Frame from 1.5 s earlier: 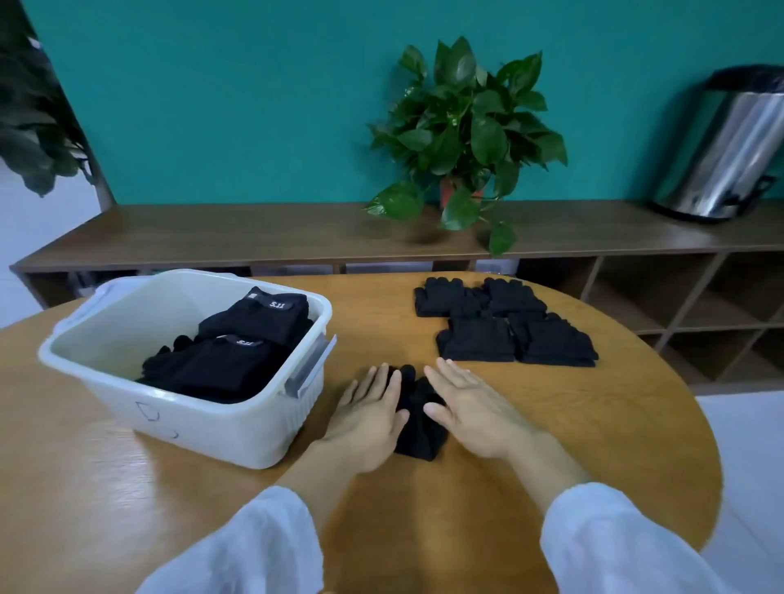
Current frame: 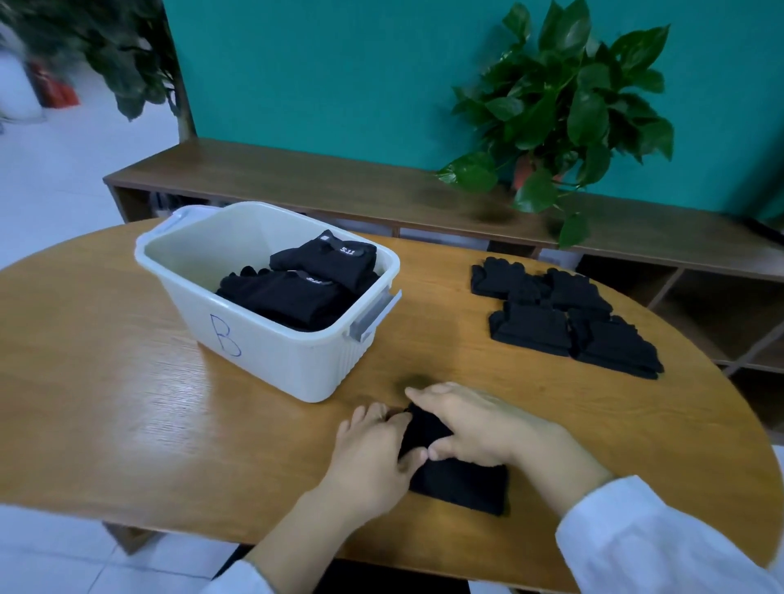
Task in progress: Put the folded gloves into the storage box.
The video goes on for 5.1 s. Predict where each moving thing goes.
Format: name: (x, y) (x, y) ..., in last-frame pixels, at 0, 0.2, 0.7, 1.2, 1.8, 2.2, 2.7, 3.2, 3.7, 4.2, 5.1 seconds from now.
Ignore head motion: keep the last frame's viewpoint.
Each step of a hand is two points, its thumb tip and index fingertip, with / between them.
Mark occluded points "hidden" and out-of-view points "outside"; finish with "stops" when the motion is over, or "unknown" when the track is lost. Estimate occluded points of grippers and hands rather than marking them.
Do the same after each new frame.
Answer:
folded pair of black gloves: (451, 463) (452, 464) (452, 467) (464, 465) (535, 310) (494, 165) (349, 123) (238, 151) (237, 249) (241, 280) (238, 265)
left hand: (423, 437)/(411, 399) (423, 434)/(415, 402) (424, 436)/(416, 400) (441, 437)/(424, 396) (373, 288)/(350, 229) (265, 236)/(204, 212) (218, 247)/(156, 205) (211, 285)/(152, 214) (220, 288)/(164, 215) (213, 284)/(165, 212) (218, 281)/(174, 219)
right hand: (426, 447)/(402, 380) (425, 447)/(403, 393) (425, 452)/(411, 422) (440, 447)/(429, 429) (508, 286)/(501, 274) (486, 167)/(482, 152) (353, 135)/(347, 121) (244, 161)/(233, 150) (235, 256)/(212, 253) (241, 288)/(214, 286) (265, 270)/(232, 266)

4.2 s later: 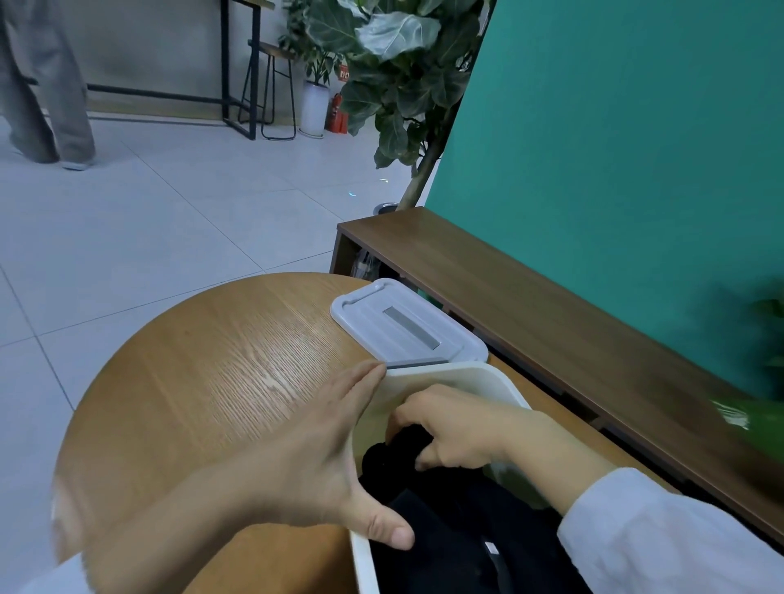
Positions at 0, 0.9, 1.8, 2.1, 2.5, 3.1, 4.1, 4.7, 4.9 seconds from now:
white plastic storage box marked B: (472, 514) (472, 514) (472, 514) (472, 514) (472, 514) (488, 577) (472, 515) (470, 474) (467, 468)
folded pair of black gloves: (423, 472) (433, 457) (426, 463) (426, 464) (419, 466) (434, 458) stops
left hand: (408, 541)/(388, 352) (416, 539)/(391, 361) (422, 541)/(395, 361) (421, 544)/(394, 363) (418, 542)/(395, 361) outside/(427, 380) outside/(437, 442) outside/(496, 450) outside/(623, 523)
right hand: (411, 461)/(384, 434) (450, 456)/(415, 423) (451, 451)/(414, 423) (451, 455)/(404, 429) (446, 458)/(391, 429) (507, 492)/(509, 437) outside outside/(720, 593) outside

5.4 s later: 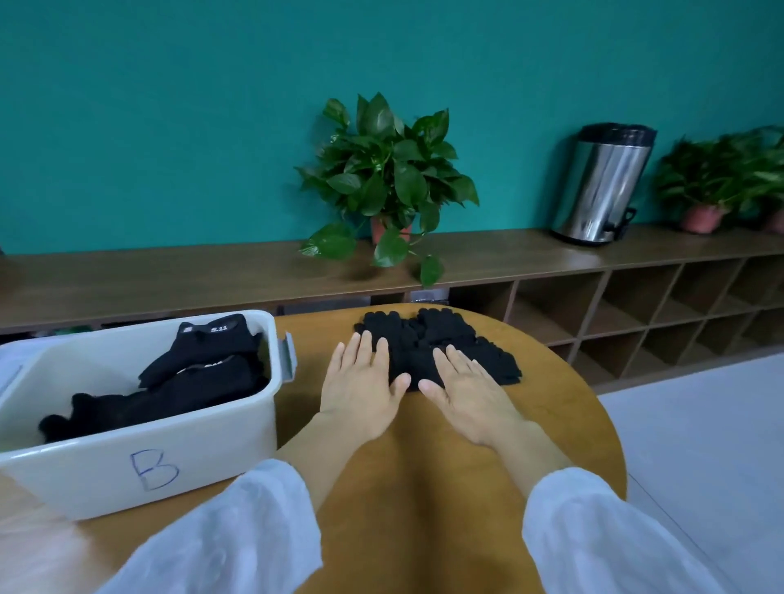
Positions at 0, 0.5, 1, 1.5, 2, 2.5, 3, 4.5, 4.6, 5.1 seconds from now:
folded pair of black gloves: (410, 367) (423, 365) (413, 386) (387, 448) (340, 495) (270, 535) (248, 545) (191, 572) stops
folded pair of black gloves: (490, 361) (482, 359) (479, 382) (467, 443) (432, 481) (378, 501) (370, 504) stops
left hand: (404, 367)/(381, 330) (434, 367)/(428, 344) (433, 401)/(428, 375) (410, 474)/(405, 433) (360, 531)/(361, 471) (285, 574)/(295, 499) (203, 545)/(179, 510) (160, 583)/(169, 522) (159, 585)/(165, 524) (158, 586)/(171, 532)
right hand: (422, 379)/(437, 343) (452, 354)/(462, 335) (446, 385)/(451, 363) (427, 448)/(436, 414) (380, 494)/(395, 450) (316, 523)/(334, 470) (270, 524)/(287, 489) (197, 564)/(226, 526) (202, 565)/(221, 544) (193, 564)/(215, 519)

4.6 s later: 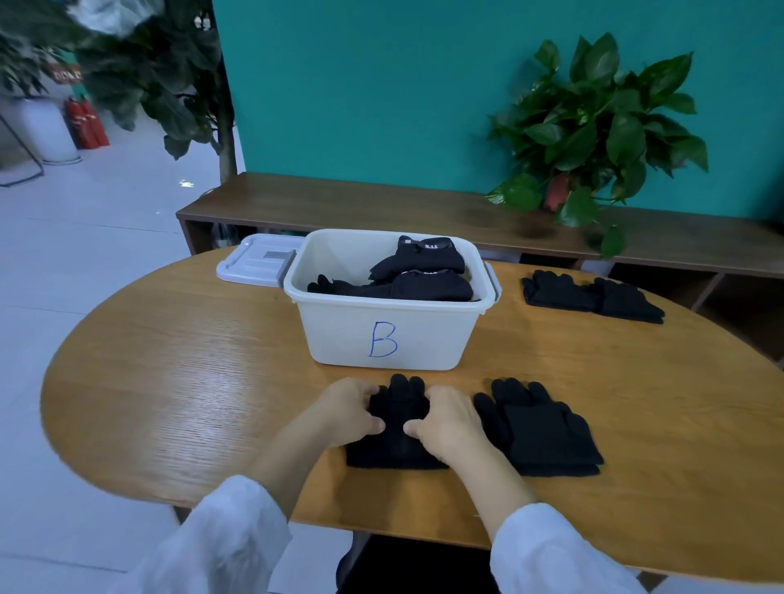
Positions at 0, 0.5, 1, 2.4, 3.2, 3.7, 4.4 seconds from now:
folded pair of black gloves: (396, 426) (400, 425) (407, 404) (342, 282) (349, 294) stops
left hand: (378, 425)/(376, 387) (378, 425)/(383, 393) (391, 404)/(401, 364) (319, 277)/(337, 258) (325, 295)/(341, 278) (332, 299)/(350, 291) (336, 294)/(353, 282)
right hand: (410, 422)/(424, 413) (407, 418)/(419, 394) (422, 408)/(424, 384) (347, 291)/(361, 288) (361, 307)/(373, 300) (365, 294)/(351, 272) (371, 289)/(362, 284)

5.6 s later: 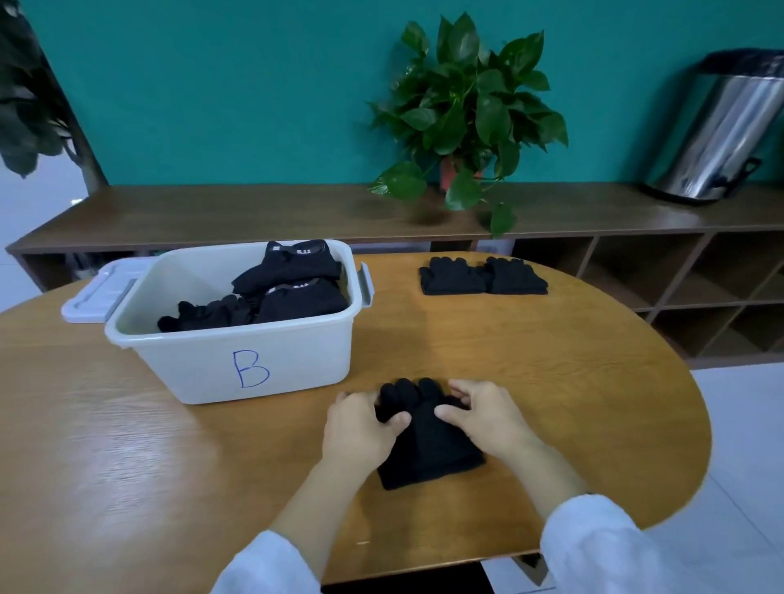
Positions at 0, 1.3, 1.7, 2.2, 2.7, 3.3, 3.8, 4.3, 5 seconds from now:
folded pair of black gloves: (425, 435) (430, 452) (417, 347) (210, 230) (207, 272) (222, 284) (218, 282) (221, 304) (211, 298)
left hand: (406, 411)/(392, 418) (413, 447)/(426, 416) (388, 336)/(403, 309) (189, 224)/(207, 206) (189, 269)/(199, 259) (202, 275)/(202, 277) (196, 275)/(206, 252) (195, 309)/(215, 289) (188, 305)/(214, 287)
right hand: (437, 407)/(449, 375) (440, 445)/(431, 421) (422, 334)/(416, 304) (225, 224)/(226, 212) (216, 266)/(211, 258) (239, 275)/(239, 277) (235, 256)/(234, 257) (230, 288)/(242, 293) (234, 300)/(230, 298)

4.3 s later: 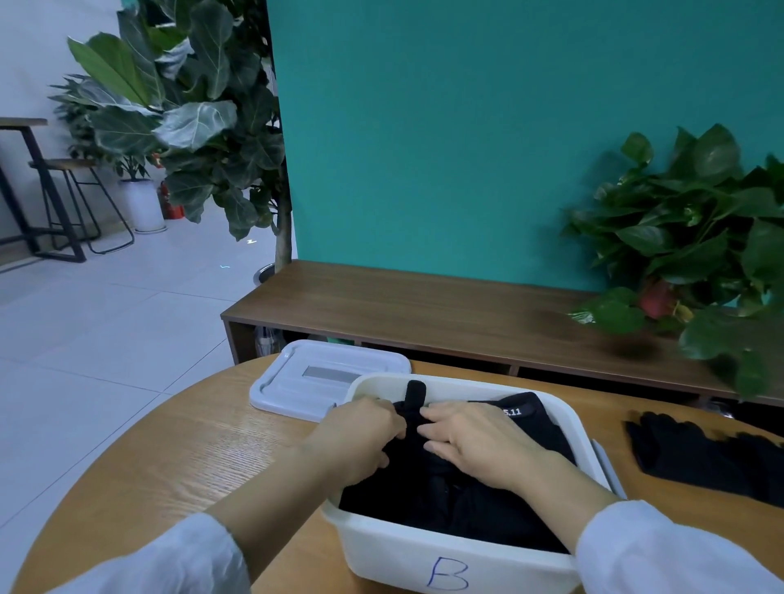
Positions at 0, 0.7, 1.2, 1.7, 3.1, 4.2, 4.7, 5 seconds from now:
folded pair of black gloves: (410, 451) (408, 450) (407, 451) (435, 469) stops
folded pair of black gloves: (682, 448) (682, 448) (682, 448) (682, 448) (689, 448) (690, 532) outside outside
folded pair of black gloves: (760, 467) (760, 467) (760, 467) (760, 467) (772, 474) outside outside outside
left hand: (381, 449)/(402, 423) (384, 454)/(407, 429) (379, 457)/(402, 436) (428, 431)/(424, 385) (750, 475)/(726, 436) (777, 569)/(742, 519) outside outside
right hand: (425, 436)/(431, 437) (436, 464)/(424, 449) (436, 466)/(415, 442) (514, 445)/(505, 413) outside outside outside outside

